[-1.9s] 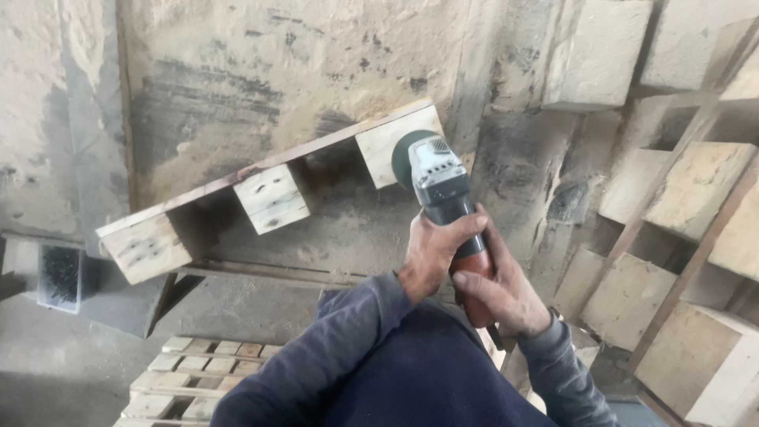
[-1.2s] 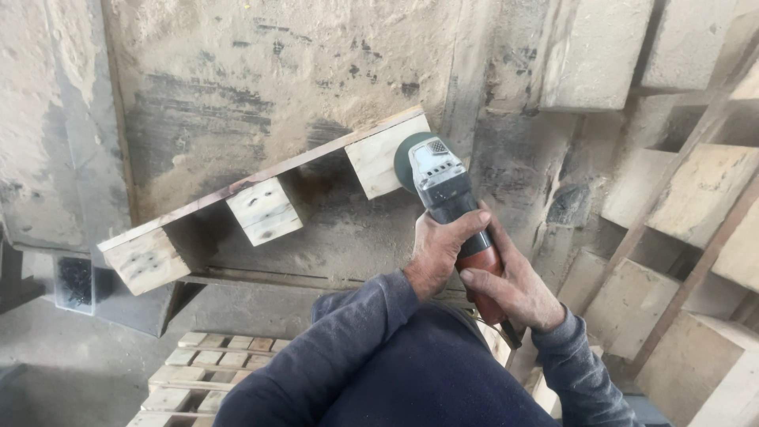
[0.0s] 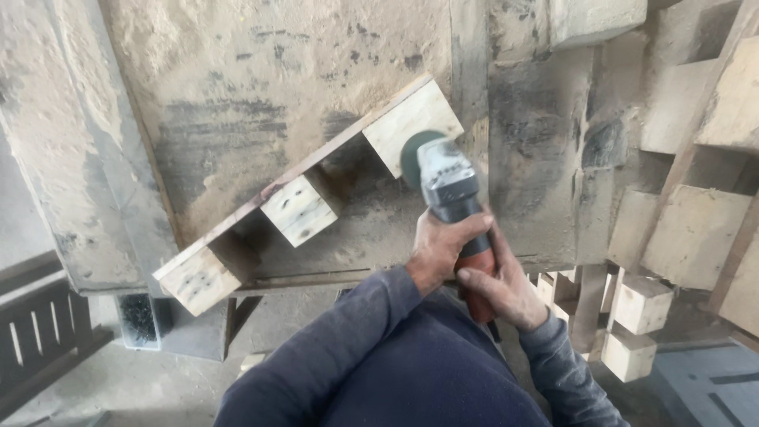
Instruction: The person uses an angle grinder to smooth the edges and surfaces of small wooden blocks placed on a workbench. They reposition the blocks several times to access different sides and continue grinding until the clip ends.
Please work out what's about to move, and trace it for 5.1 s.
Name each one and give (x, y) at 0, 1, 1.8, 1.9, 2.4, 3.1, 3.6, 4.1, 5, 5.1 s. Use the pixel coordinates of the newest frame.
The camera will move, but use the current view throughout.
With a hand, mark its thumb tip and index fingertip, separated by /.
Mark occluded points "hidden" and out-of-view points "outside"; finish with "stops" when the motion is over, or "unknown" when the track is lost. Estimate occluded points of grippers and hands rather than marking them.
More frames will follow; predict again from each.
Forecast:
orange and black angle grinder: (455, 210) (459, 204) (457, 178) (450, 178) (420, 201) (438, 194) (447, 160) (381, 238) (396, 182) (375, 211)
left hand: (486, 219)/(477, 208) (483, 219)/(476, 202) (485, 188)/(480, 177) (477, 190)/(471, 180) (442, 210)/(440, 201) (465, 206)/(458, 192) (474, 172)/(466, 165) (404, 240)/(403, 231) (419, 188)/(417, 177) (399, 216)/(397, 204)
right hand: (460, 270)/(483, 208) (452, 267)/(484, 214) (455, 242)/(488, 189) (448, 242)/(482, 188) (424, 265)/(453, 208) (437, 262)/(474, 194) (446, 226)/(478, 166) (404, 300)/(412, 226) (417, 248)/(429, 177) (410, 270)/(411, 199)

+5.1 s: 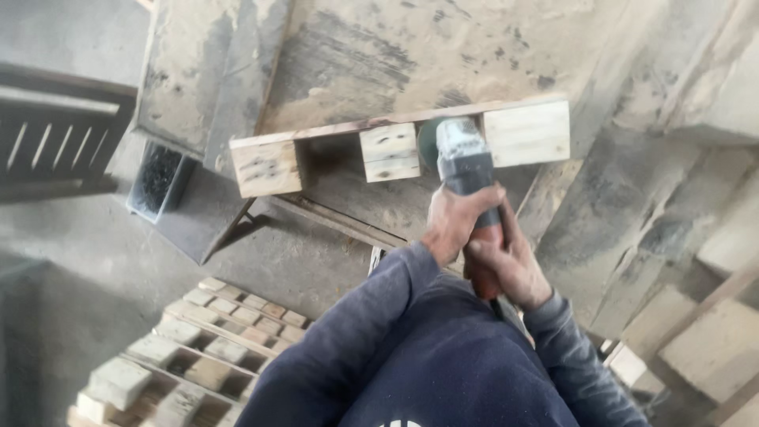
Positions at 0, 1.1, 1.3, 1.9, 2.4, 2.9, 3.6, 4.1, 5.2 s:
orange and black angle grinder: (471, 185) (383, 212) (329, 199) (328, 221) (317, 202) (337, 228) (453, 221) (583, 298) (642, 261)
wooden plank with three attached blocks: (389, 147) (389, 147) (389, 147) (389, 147) (389, 147) (389, 147) (389, 147) (389, 145) (401, 82)
left hand: (500, 196)/(491, 189) (395, 221)/(402, 210) (335, 199)/(345, 190) (335, 220)/(344, 211) (323, 204)/(333, 193) (344, 234)/(354, 218) (412, 252)/(426, 216) (495, 188)/(502, 105) (234, 119)/(227, 108)
right hand: (478, 249)/(500, 193) (386, 275)/(414, 210) (343, 261)/(364, 192) (345, 273)/(357, 210) (346, 256)/(355, 191) (364, 286)/(370, 218) (424, 242)/(457, 211) (545, 305)/(544, 285) (615, 281)/(598, 257)

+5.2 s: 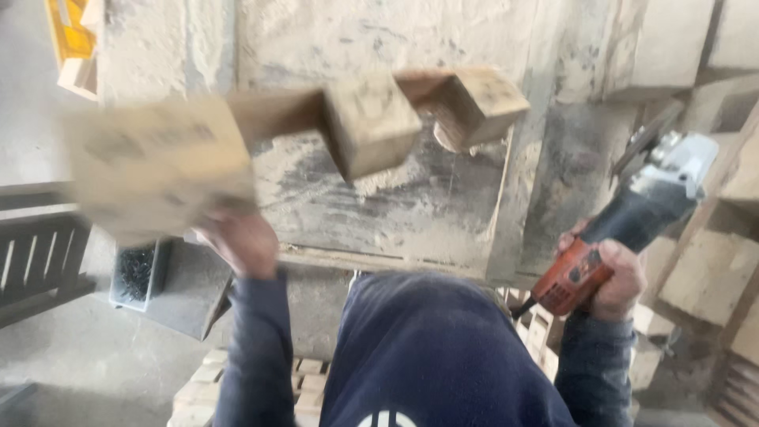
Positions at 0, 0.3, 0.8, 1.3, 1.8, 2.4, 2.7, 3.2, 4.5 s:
orange and black angle grinder: (626, 224) (602, 223) (558, 238) (582, 248) (554, 248) (425, 257) (356, 236) (316, 259) (247, 287)
wooden plank with three attached blocks: (362, 119) (382, 178) (381, 179) (372, 163) (369, 177) stops
left hand: (216, 196)/(206, 187) (319, 265)/(305, 261) (373, 234)/(324, 172) (376, 201)/(350, 136) (369, 212)/(350, 144) (370, 263)/(372, 249) (373, 256)/(376, 225) (326, 268)/(333, 252) (238, 299)/(256, 292)
right hand: (609, 248)/(587, 230) (589, 252)/(571, 230) (538, 266)/(529, 238) (571, 275)/(547, 260) (535, 279)/(519, 258) (401, 286)/(427, 239) (359, 276)/(366, 221) (340, 321)/(344, 257) (258, 354)/(288, 292)

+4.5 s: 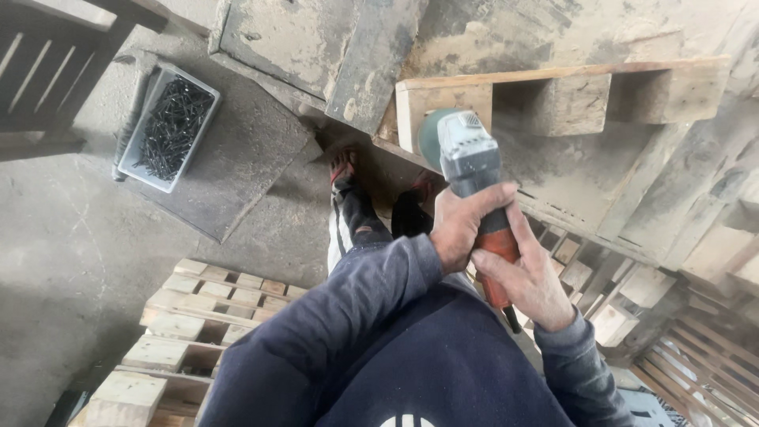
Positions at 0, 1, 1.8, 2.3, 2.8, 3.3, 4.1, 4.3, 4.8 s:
orange and black angle grinder: (478, 186) (464, 168) (463, 180) (461, 176) (463, 184) (452, 218) (516, 204) (469, 193) (489, 199)
left hand: (506, 195)/(502, 194) (491, 166)/(491, 170) (494, 162)/(493, 161) (495, 176)/(494, 178) (493, 193)/(491, 190) (481, 228)/(477, 221) (543, 220)/(538, 211) (501, 209)/(499, 204) (518, 206)/(515, 203)
right hand: (480, 263)/(506, 204) (473, 243)/(498, 175) (481, 243)/(498, 174) (482, 250)/(497, 180) (472, 262)/(496, 196) (451, 285)/(476, 225) (499, 269)/(532, 214) (474, 271)/(499, 203) (488, 267)/(515, 203)

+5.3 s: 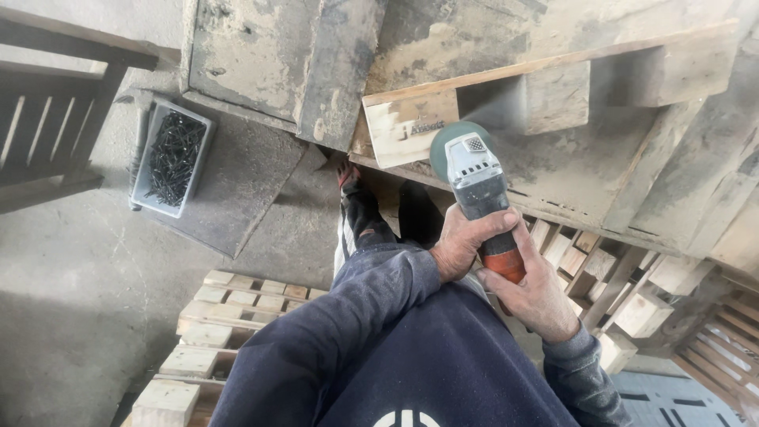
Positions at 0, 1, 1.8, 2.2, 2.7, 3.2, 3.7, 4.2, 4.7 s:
orange and black angle grinder: (484, 204) (497, 211) (482, 196) (473, 196) (485, 155) (456, 194) (454, 216) (468, 178) (471, 202)
left hand: (512, 215)/(513, 211) (522, 225)/(519, 218) (513, 193)/(511, 185) (503, 190)/(506, 187) (515, 180)/(517, 184) (483, 198)/(486, 192) (480, 208)/(485, 202) (492, 208)/(496, 209) (499, 201)/(505, 196)
right hand: (483, 272)/(515, 211) (484, 278)/(525, 222) (483, 261)/(511, 194) (474, 258)/(504, 189) (485, 244)/(517, 179) (463, 267)/(489, 197) (456, 276)/(483, 203) (470, 269)/(504, 205) (473, 265)/(506, 198)

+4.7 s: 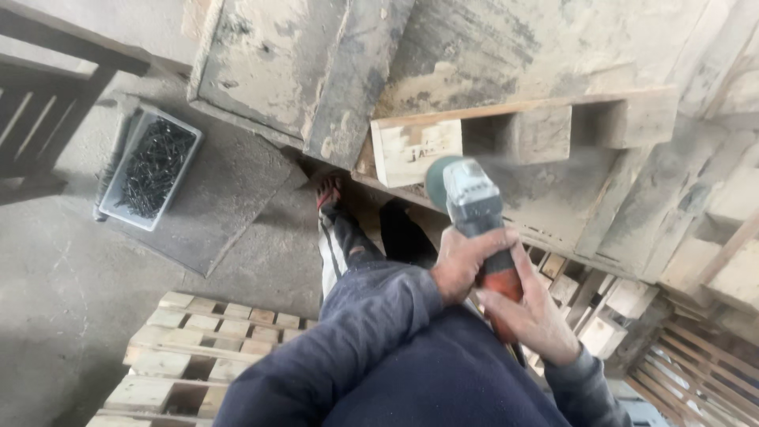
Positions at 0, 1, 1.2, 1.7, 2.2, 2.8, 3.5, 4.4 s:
orange and black angle grinder: (480, 224) (481, 219) (490, 212) (459, 205) (468, 203) (455, 184) (497, 182) (460, 196)
left hand: (511, 223)/(511, 220) (507, 230)/(505, 222) (512, 225)/(511, 217) (481, 213)/(481, 204) (493, 210)/(493, 201) (478, 192)/(478, 186) (521, 188)/(520, 185) (485, 205)/(484, 197)
right hand: (482, 283)/(509, 222) (482, 282)/(513, 220) (484, 278)/(519, 218) (468, 271)/(492, 200) (471, 267)/(502, 200) (464, 254)/(488, 183) (494, 248)/(531, 187) (471, 264)/(497, 195)

